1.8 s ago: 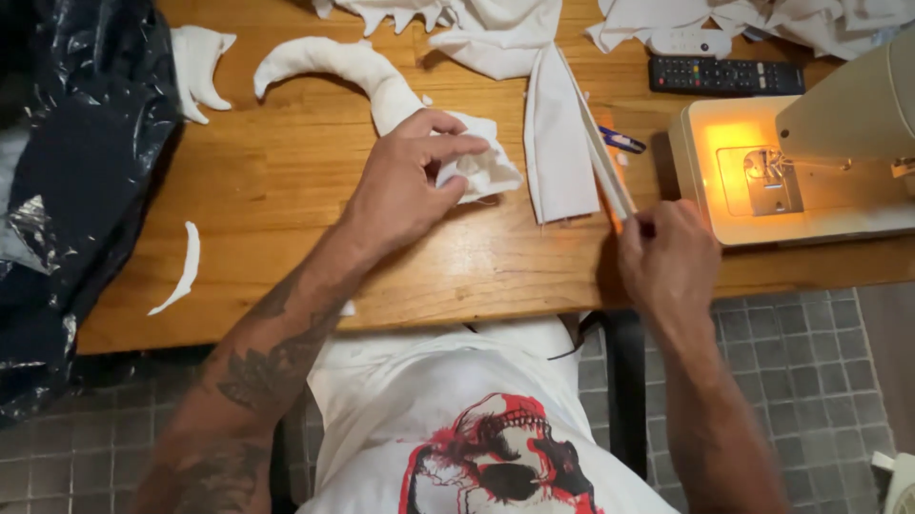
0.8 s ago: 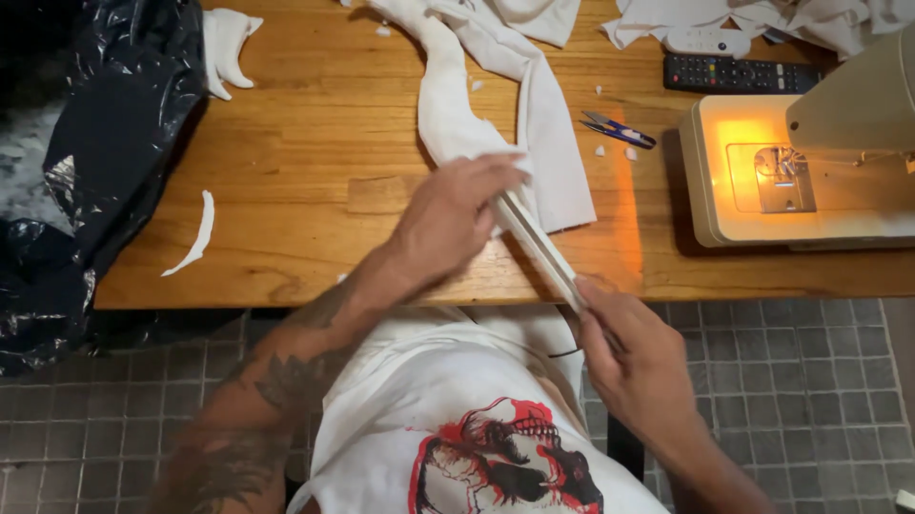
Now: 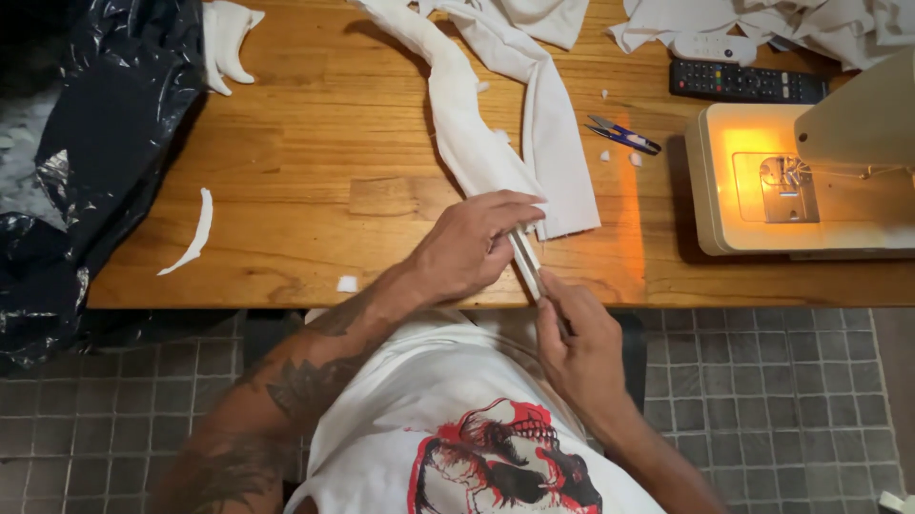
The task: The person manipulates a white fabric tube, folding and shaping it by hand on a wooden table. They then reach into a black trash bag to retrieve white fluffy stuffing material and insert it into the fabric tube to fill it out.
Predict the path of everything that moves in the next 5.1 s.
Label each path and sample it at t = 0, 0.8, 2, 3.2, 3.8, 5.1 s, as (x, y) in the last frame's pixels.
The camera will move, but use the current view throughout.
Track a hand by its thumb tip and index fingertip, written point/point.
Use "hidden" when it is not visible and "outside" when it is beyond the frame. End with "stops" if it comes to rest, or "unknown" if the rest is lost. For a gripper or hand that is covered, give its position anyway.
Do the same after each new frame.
white horn-shaped fabric tube: (457, 103) (467, 115) (422, 106) (401, 104) (380, 114) (424, 100)
long flat white stick: (520, 254) (542, 275) (527, 245) (523, 247) (510, 249) (523, 245)
left hand: (508, 236)/(546, 214) (461, 203)/(449, 146) (503, 199)/(494, 147) (497, 206)/(502, 149) (516, 200)/(496, 137) (483, 243)/(456, 164)
right hand: (542, 303)/(538, 272) (583, 353)/(577, 321) (582, 325)/(572, 304) (574, 326)/(561, 296) (559, 316)/(544, 290) (555, 304)/(547, 277)

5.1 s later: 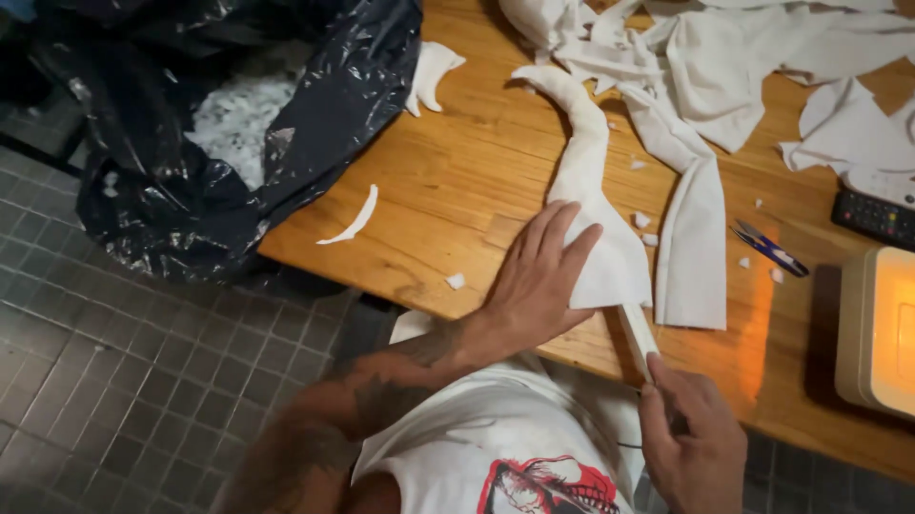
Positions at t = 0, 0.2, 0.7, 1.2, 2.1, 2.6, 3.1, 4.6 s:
white horn-shaped fabric tube: (583, 164) (588, 158) (580, 165) (567, 171) (566, 168) (592, 179) (587, 171) (558, 145)
long flat white stick: (635, 321) (643, 320) (607, 325) (594, 319) (603, 320) (621, 332) (616, 316) (632, 310)
left hand: (591, 306)/(596, 228) (576, 262)/(583, 207) (537, 281)/(537, 269) (555, 299)/(570, 294) (581, 279)/(606, 217) (589, 318)/(637, 270) (602, 276)/(644, 245) (547, 190)/(578, 174)
right hand: (652, 390)/(652, 361) (680, 422)/(678, 394) (637, 421)/(633, 388) (603, 370)/(603, 342) (630, 403)/(627, 367) (629, 397)/(634, 362) (625, 372)/(628, 338) (661, 407)/(662, 364)

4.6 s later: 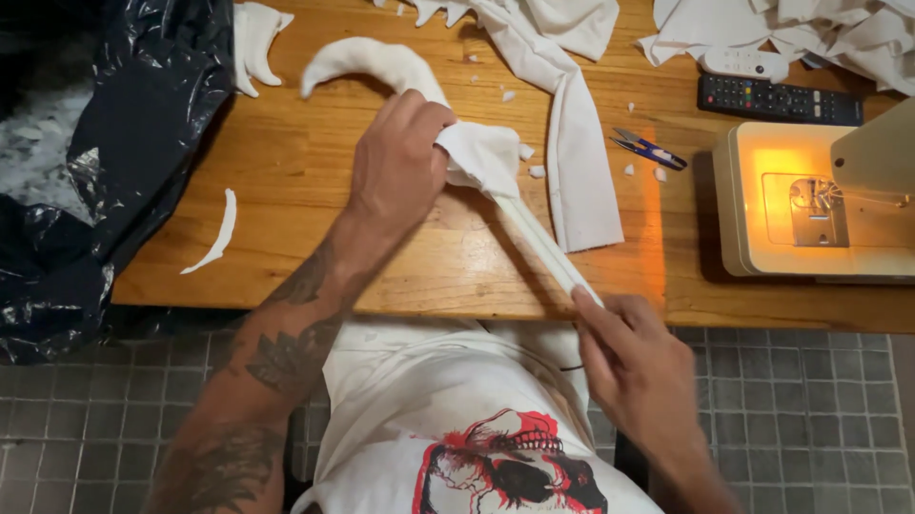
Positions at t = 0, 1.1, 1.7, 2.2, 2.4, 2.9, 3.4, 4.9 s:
white horn-shaped fabric tube: (422, 93) (403, 121) (403, 121) (403, 121) (403, 121) (403, 121) (403, 121) (387, 139)
long flat white stick: (540, 246) (484, 174) (517, 223) stops
left hand: (423, 144)/(448, 120) (426, 279)/(368, 201) (383, 274)/(397, 264) (447, 202)/(457, 195) (470, 142)/(482, 138) (473, 94)/(477, 91) (488, 112)/(512, 115) (466, 237)/(456, 236)
right hand: (584, 332)/(575, 292) (527, 200)/(521, 160) (524, 94)/(497, 64) (503, 167)/(506, 169) (519, 191)/(523, 192) (637, 184)/(623, 176) (635, 205)/(611, 191) (501, 271)/(488, 264)

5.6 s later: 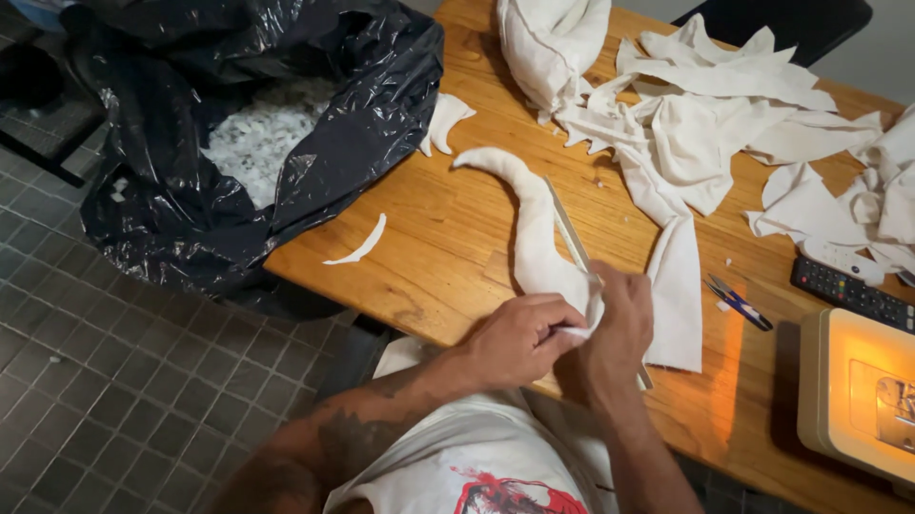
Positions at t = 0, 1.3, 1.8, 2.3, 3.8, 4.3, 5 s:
white horn-shaped fabric tube: (535, 236) (545, 219) (538, 207) (536, 215) (542, 196) (529, 207) (530, 216)
left hand: (582, 338)/(584, 330) (537, 312)/(547, 297) (550, 306)/(547, 312) (534, 195)/(534, 186) (535, 215)/(531, 216) (519, 230)/(517, 248) (524, 252)/(526, 265)
right hand: (599, 271)/(597, 263) (558, 294)/(533, 264) (550, 251)/(541, 255) (524, 267)/(531, 282) (545, 239)/(541, 226) (535, 258)/(541, 216) (528, 234)/(547, 195)

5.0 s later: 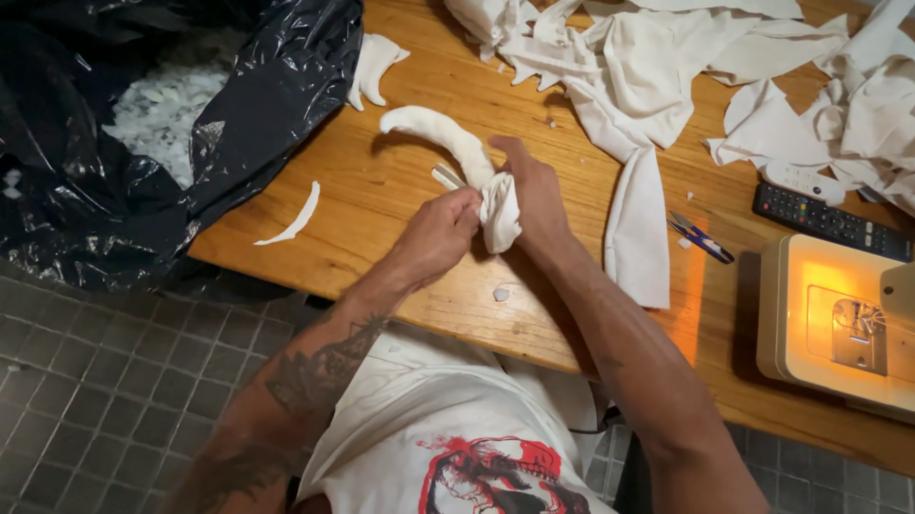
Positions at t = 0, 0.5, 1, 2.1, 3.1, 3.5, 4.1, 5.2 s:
white horn-shaped fabric tube: (479, 168) (470, 142) (433, 159) (464, 149) (447, 159) (442, 174) (444, 189) (481, 214)
left hand: (476, 208)/(479, 223) (463, 190)/(465, 182) (455, 136)/(475, 128) (468, 181)/(484, 195) (446, 181)/(455, 196) (468, 198)/(475, 214) (433, 195)/(445, 171) (478, 234)/(493, 200)
right hand: (480, 188)/(497, 143) (477, 172)/(484, 144) (440, 194)/(451, 158) (481, 165)/(485, 150) (461, 193)/(473, 150) (466, 185)/(471, 159) (454, 212)/(450, 177) (463, 189)/(461, 147)

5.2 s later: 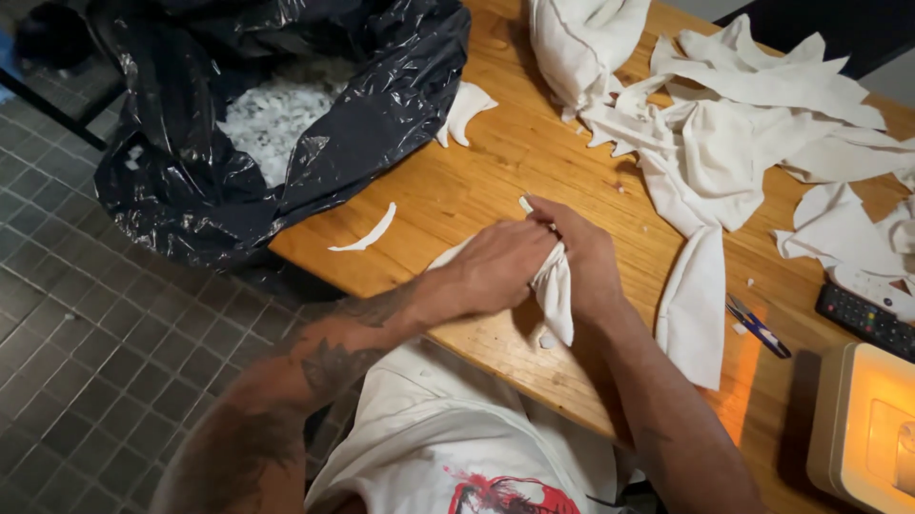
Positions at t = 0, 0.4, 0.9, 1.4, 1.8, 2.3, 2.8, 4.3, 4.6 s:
white horn-shaped fabric tube: (540, 264) (515, 251) (508, 238) (531, 255) (515, 229) (566, 236) (581, 243) (509, 251) (504, 241)
left hand: (532, 282)/(553, 253) (516, 279)/(523, 242) (496, 242)/(514, 216) (512, 269)/(535, 230) (610, 310)/(583, 253) (549, 225)/(553, 212) (628, 200)/(617, 202) (553, 331)/(548, 287) (510, 315)/(502, 300)
right hand: (529, 238)/(535, 199) (524, 250)/(539, 242) (523, 245)/(521, 227) (540, 234)/(551, 217) (584, 223)/(589, 222) (594, 266)/(616, 228) (549, 319)/(580, 280) (562, 314)/(570, 280) (581, 284)/(597, 267)

